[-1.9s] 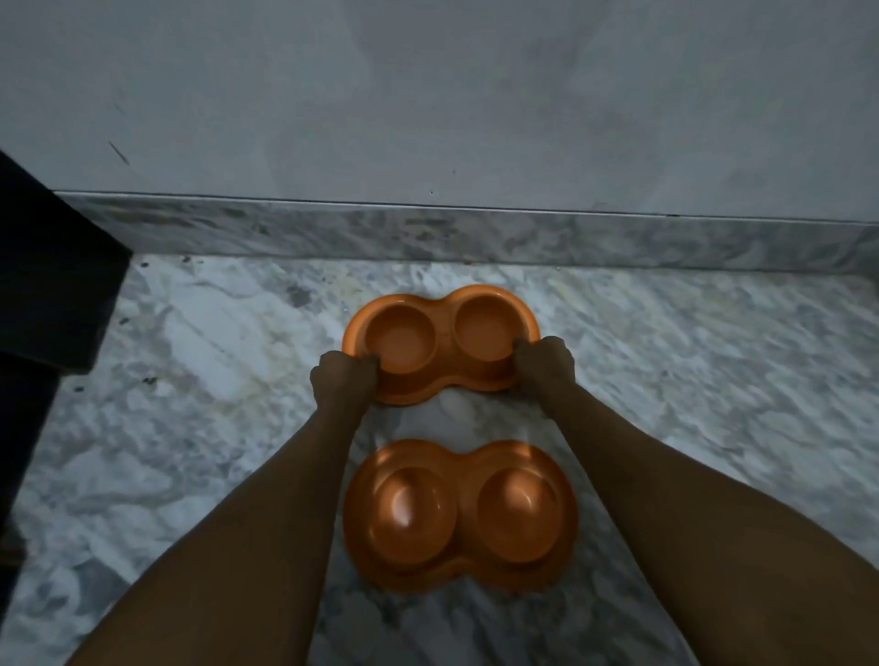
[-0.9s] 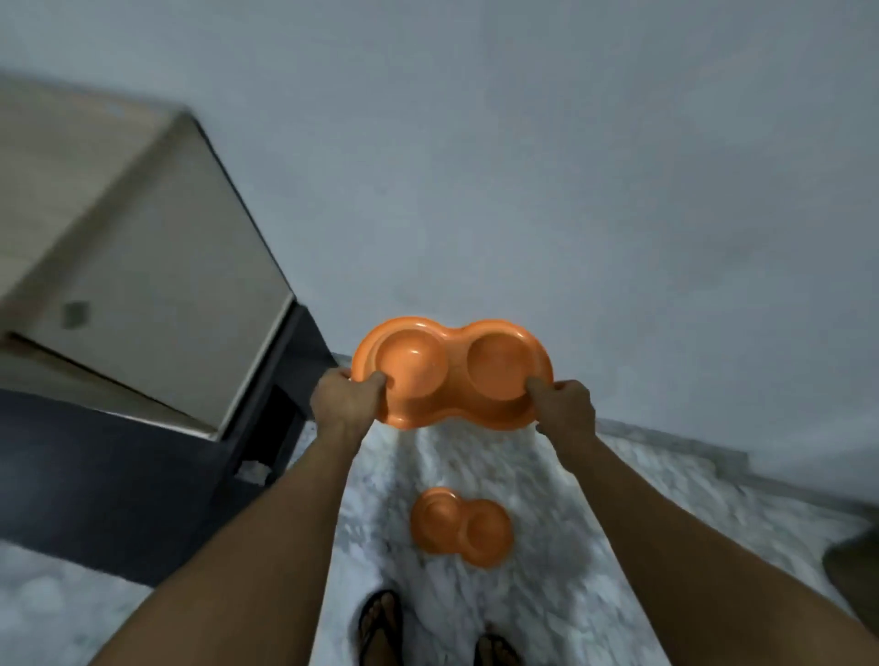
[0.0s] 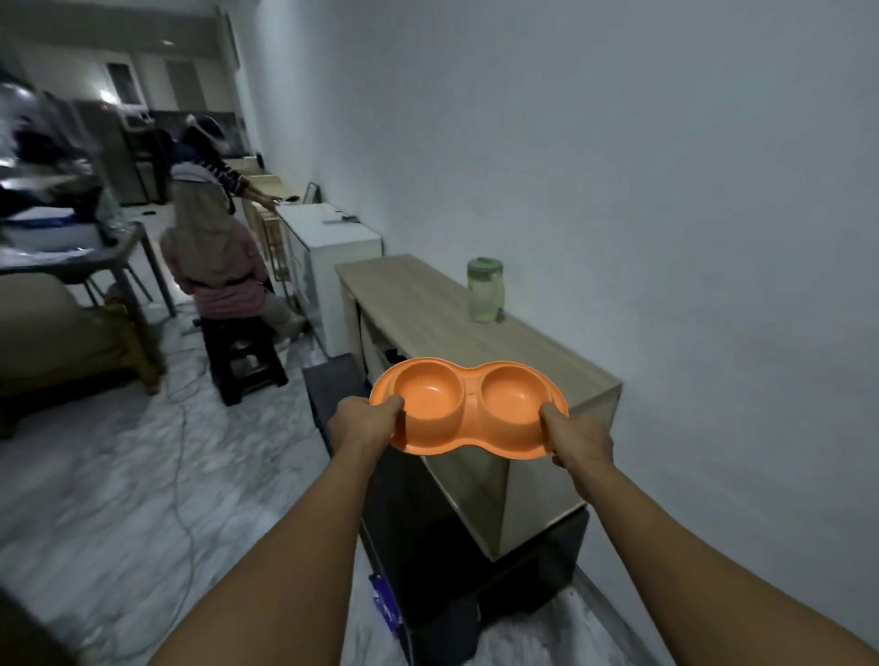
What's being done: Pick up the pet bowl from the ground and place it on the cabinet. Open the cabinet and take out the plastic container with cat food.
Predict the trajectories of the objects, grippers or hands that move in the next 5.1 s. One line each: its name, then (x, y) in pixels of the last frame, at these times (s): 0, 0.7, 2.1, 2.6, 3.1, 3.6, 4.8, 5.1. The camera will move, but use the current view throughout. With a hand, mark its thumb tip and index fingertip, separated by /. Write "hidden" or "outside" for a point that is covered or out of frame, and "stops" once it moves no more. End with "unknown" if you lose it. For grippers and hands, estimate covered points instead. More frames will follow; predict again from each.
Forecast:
orange double pet bowl: (470, 406) (323, 308) (380, 287) (384, 296) stops
wooden cabinet door: (349, 319) (349, 319) (349, 319) (349, 319) (349, 319) (343, 314) (310, 302) (300, 295)
left hand: (397, 395)/(390, 418) (266, 293)/(253, 312) (356, 263)/(351, 272) (364, 274)/(359, 283) (364, 268)/(360, 279) (339, 282)/(340, 293) (290, 287)/(291, 291) (269, 274)/(276, 277)
right hand: (541, 405)/(547, 432) (360, 299)/(376, 324) (391, 286)/(393, 302) (390, 297)/(386, 311) (391, 294)/(392, 313) (338, 303)/(340, 302) (297, 295)/(303, 296) (280, 284)/(291, 272)

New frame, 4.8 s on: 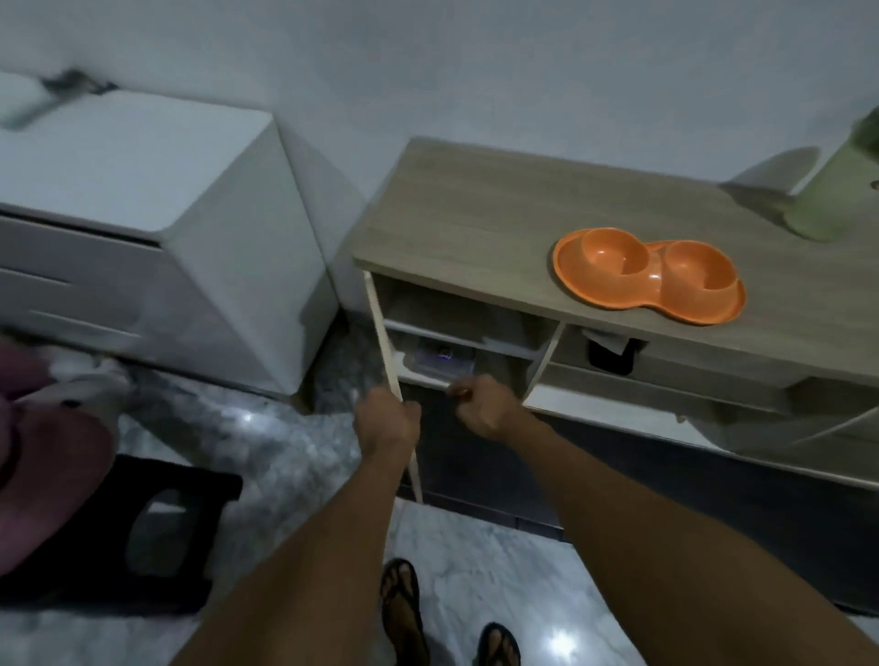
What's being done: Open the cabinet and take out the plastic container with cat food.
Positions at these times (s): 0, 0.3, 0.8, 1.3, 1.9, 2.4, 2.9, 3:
wooden cabinet door: (391, 378) (342, 380) (295, 364) (290, 369) (305, 354) stops
left hand: (410, 400)/(401, 404) (286, 413)/(294, 400) (211, 384)/(217, 369) (292, 390)/(292, 366) (405, 366)/(399, 353) (418, 373)/(418, 366) (417, 380)/(416, 374) (415, 379)/(415, 373)
right hand: (466, 409)/(449, 394) (339, 409)/(311, 354) (295, 390)/(262, 338) (390, 414)/(377, 356) (461, 378)/(470, 376) (456, 376)/(455, 378) (467, 376)/(466, 384) (467, 379)/(466, 384)

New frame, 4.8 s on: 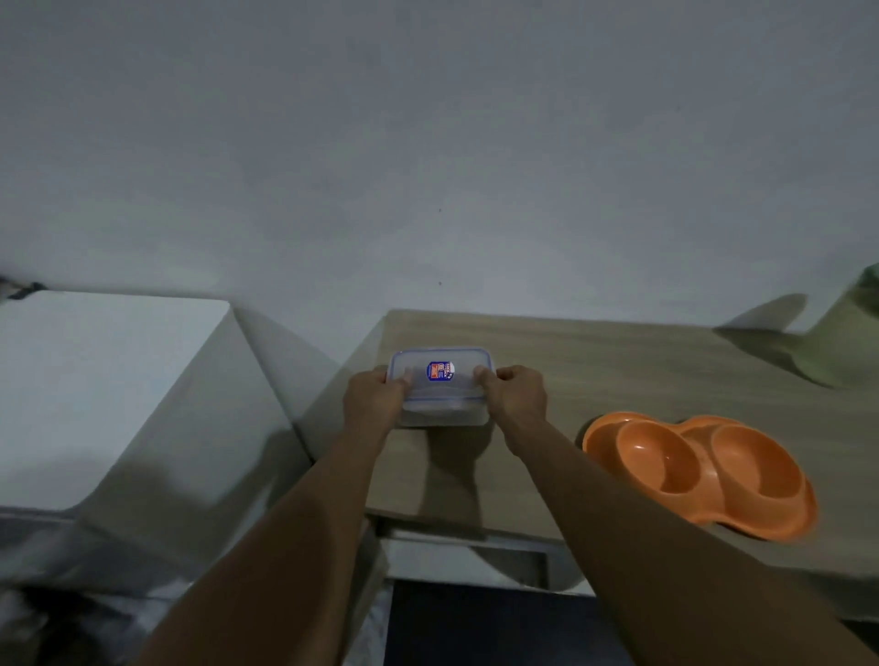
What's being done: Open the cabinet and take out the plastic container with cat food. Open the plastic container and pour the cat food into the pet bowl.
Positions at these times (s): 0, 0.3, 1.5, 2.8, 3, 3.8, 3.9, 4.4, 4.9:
clear plastic cat food container: (441, 398) (441, 359) (433, 346) (432, 347) (432, 347) (432, 347) (432, 347) (432, 347) (434, 340)
clear container lid with sticker: (441, 372) (443, 343) (441, 332) (439, 328) (439, 330) (427, 429) stops
left hand: (411, 376)/(410, 386) (420, 347)/(412, 355) (416, 337)/(406, 333) (415, 334)/(405, 329) (416, 334)/(399, 329) (385, 435)/(376, 422) (387, 439)/(369, 422) (391, 446)/(373, 425) (404, 335)/(400, 334)
right hand: (475, 365)/(480, 384) (466, 343)/(475, 364) (431, 284)/(442, 302) (460, 340)/(479, 338) (470, 337)/(479, 339) (475, 430)/(478, 444) (475, 430)/(485, 443) (472, 444)/(496, 444) (472, 351)/(469, 362)

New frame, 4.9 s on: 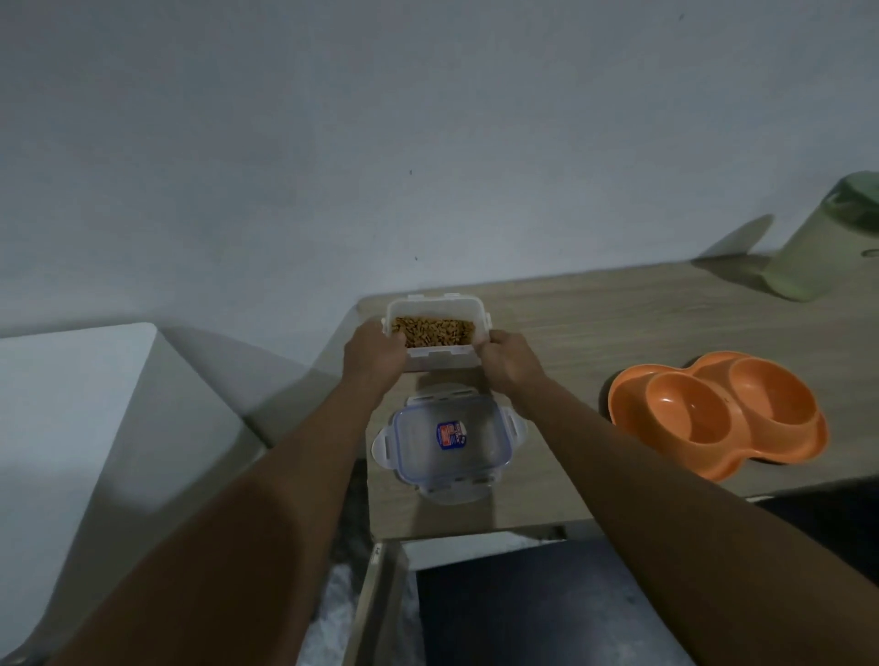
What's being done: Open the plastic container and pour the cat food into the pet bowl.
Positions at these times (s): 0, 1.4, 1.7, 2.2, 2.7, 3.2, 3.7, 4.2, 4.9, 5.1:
clear plastic cat food container: (435, 332) (763, 331) (768, 339) (774, 342) (807, 330) (822, 342) (823, 345) (836, 345) (844, 345) (847, 345)
left hand: (397, 332)/(388, 330) (675, 363)/(675, 351) (673, 376)/(678, 355) (680, 375)/(684, 354) (726, 443)/(671, 385) (691, 464)/(635, 386) (680, 464)/(631, 388) stops
right hand: (478, 336)/(473, 347) (771, 315)/(731, 317) (777, 329)/(756, 328) (782, 324)/(768, 327) (829, 301)/(808, 316) (836, 314)/(817, 320) (824, 322)/(826, 326) (841, 320)/(843, 331) (851, 324)/(846, 332) (845, 322)/(854, 338)

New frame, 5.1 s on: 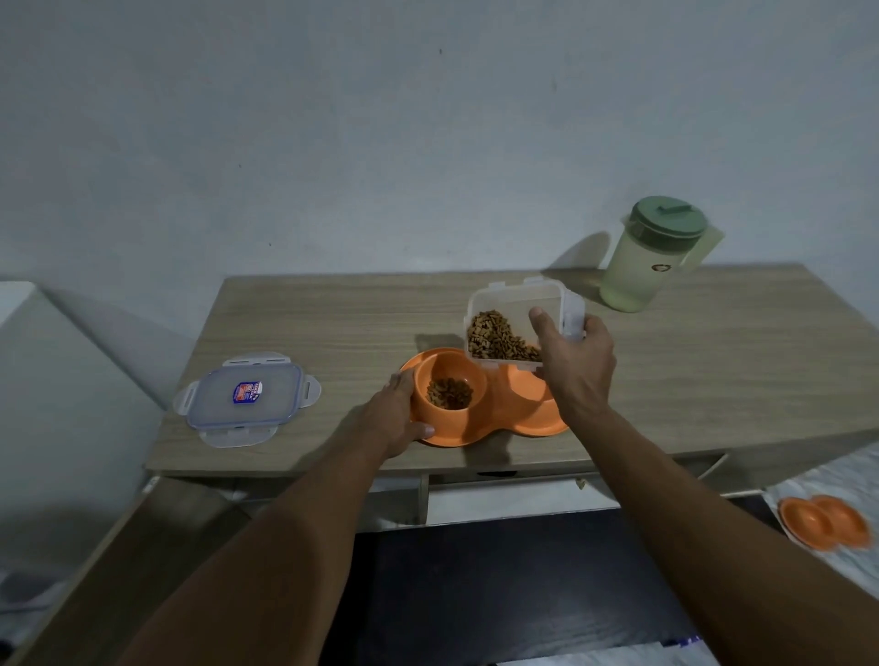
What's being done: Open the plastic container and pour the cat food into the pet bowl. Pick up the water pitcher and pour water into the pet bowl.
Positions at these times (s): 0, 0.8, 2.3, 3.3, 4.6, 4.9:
clear plastic cat food container: (522, 324) (517, 329) (490, 340) (341, 295) (270, 301) (270, 301)
left hand: (432, 431)/(416, 365) (431, 429)/(417, 367) (441, 303)/(447, 325) (296, 291)/(311, 294) (216, 271)/(201, 257) (340, 234)/(334, 223)
right hand: (533, 307)/(552, 323) (529, 309)/(548, 322) (536, 302)/(507, 332) (377, 294)/(378, 310) (328, 278)/(354, 302) (450, 253)/(446, 286)

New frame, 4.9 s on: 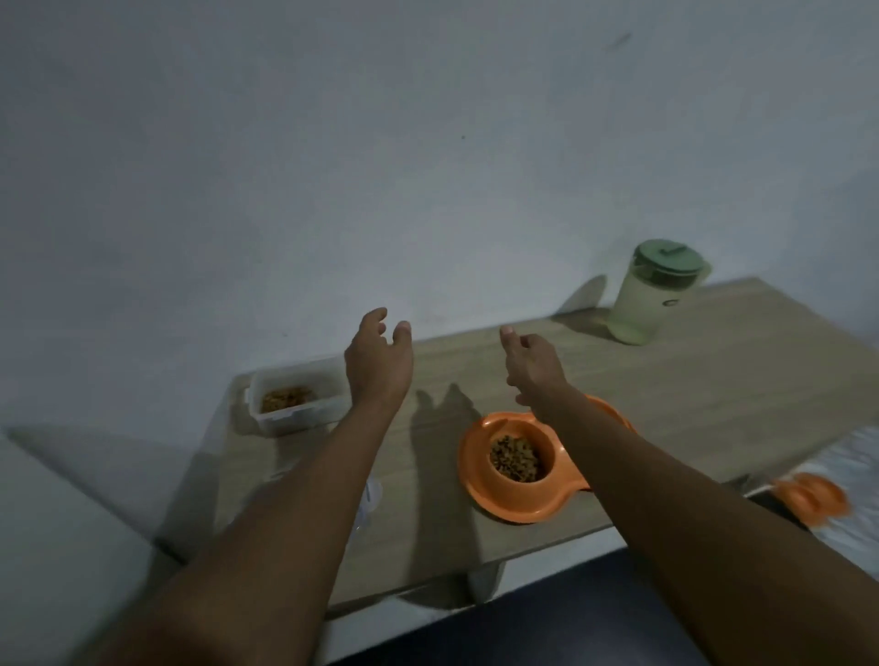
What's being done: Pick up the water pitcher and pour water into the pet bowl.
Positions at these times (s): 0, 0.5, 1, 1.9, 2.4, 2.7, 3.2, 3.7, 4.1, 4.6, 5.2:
orange double pet bowl: (541, 457) (541, 457) (541, 457) (541, 457) (541, 457) (541, 457) (541, 457) (562, 452) (561, 452) (565, 454) (570, 453)
green water pitcher: (655, 293) (655, 293) (657, 291) (697, 319) (733, 348) (749, 379) (736, 392) (716, 401) (717, 400) (715, 396) (725, 399)
left hand: (401, 321)/(386, 309) (615, 272)/(595, 274) (672, 249)/(648, 272) (705, 275)/(709, 293) (743, 291)/(722, 316) (763, 337)/(742, 346) (740, 425)/(750, 385) (733, 439)/(729, 416) (724, 453)/(741, 427) (726, 449)/(750, 424) (758, 456)/(744, 419)
right hand: (506, 321)/(504, 354) (719, 271)/(699, 299) (725, 250)/(710, 272) (765, 273)/(743, 294) (815, 280)/(794, 310) (820, 310)/(807, 343) (795, 322)/(798, 348) (759, 329)/(766, 358) (751, 325)/(760, 352) (752, 324)/(748, 348) (759, 325)/(759, 351)

